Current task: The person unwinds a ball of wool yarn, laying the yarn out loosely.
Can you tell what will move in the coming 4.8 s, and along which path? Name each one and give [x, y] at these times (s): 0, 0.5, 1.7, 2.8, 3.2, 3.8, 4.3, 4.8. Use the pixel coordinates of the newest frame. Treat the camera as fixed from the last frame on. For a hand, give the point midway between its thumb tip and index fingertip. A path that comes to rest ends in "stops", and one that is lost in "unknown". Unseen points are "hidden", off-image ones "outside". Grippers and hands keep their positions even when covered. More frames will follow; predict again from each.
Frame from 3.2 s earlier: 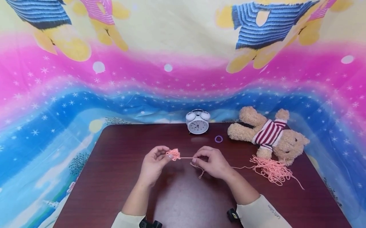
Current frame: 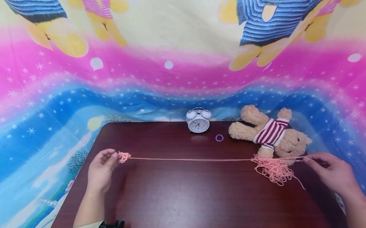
pink wool yarn: [124, 157] [112, 156] [117, 153] [130, 151] [136, 151] [149, 150] [163, 151] [173, 152]
left hand: [114, 152] [100, 152] [114, 150] [129, 150] [135, 150] [148, 151] [163, 153] [172, 153]
right hand: [302, 159] [315, 162] [298, 163] [260, 153] [242, 150] [214, 152] [194, 155] [182, 156]

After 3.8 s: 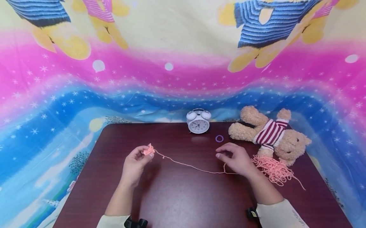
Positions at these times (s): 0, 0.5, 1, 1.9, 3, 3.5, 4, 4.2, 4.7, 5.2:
pink wool yarn: [149, 150] [164, 151] [173, 152] [173, 150] [160, 148] [155, 151] [147, 151] [144, 152] [138, 153] [134, 160]
left hand: [148, 152] [164, 153] [173, 153] [172, 153] [157, 151] [150, 151] [141, 151] [139, 152] [131, 153] [124, 151]
right hand: [214, 153] [194, 155] [182, 156] [185, 156] [209, 153] [222, 154] [239, 154] [246, 154] [263, 155] [279, 155]

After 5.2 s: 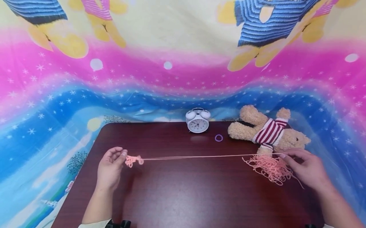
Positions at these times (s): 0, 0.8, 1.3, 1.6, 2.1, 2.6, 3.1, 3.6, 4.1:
pink wool yarn: [133, 160] [119, 159] [114, 157] [120, 155] [130, 154] [140, 154] [152, 154] [168, 156] [179, 161]
left hand: [123, 151] [103, 151] [96, 152] [103, 149] [114, 147] [125, 146] [138, 146] [154, 147] [167, 151]
right hand: [278, 155] [301, 157] [300, 160] [289, 159] [273, 155] [241, 151] [217, 156] [195, 161] [181, 166]

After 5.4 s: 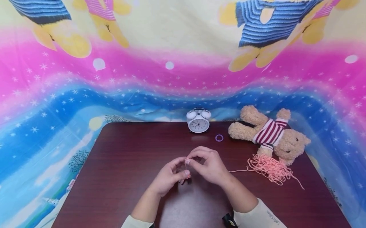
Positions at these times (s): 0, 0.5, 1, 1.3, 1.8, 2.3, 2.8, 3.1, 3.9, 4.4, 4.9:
pink wool yarn: [186, 173] [184, 175] [169, 172] [161, 169] [162, 167] [139, 166] [118, 163] [111, 163] [114, 161] [122, 158] [130, 158]
left hand: [187, 165] [184, 172] [169, 166] [160, 164] [150, 163] [134, 157] [112, 153] [104, 154] [103, 155] [110, 153] [120, 153]
right hand: [184, 160] [196, 154] [215, 149] [226, 147] [248, 146] [269, 146] [293, 148] [301, 151] [291, 158] [281, 155] [254, 152]

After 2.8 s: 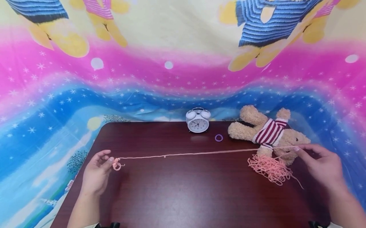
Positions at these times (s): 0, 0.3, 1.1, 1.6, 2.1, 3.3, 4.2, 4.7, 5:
pink wool yarn: [117, 163] [109, 164] [113, 161] [121, 159] [129, 159] [168, 160] [179, 163] [176, 160] [173, 158]
left hand: [111, 154] [103, 154] [101, 156] [109, 154] [119, 154] [160, 154] [172, 155] [166, 154] [163, 153]
right hand: [293, 148] [301, 151] [291, 158] [280, 155] [254, 153] [198, 159] [180, 168] [184, 169] [186, 168]

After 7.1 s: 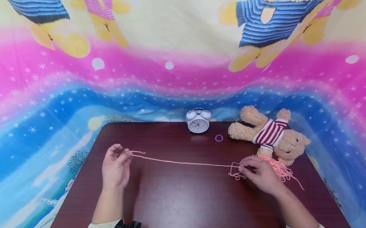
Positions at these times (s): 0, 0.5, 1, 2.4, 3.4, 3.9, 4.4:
pink wool yarn: [183, 163] [191, 160] [232, 161] [274, 169] [273, 169] [268, 168] [267, 167]
left hand: [124, 148] [120, 149] [128, 147] [184, 145] [229, 151] [243, 159] [239, 157]
right hand: [236, 169] [256, 167] [275, 167] [331, 169] [289, 161] [276, 162] [273, 159]

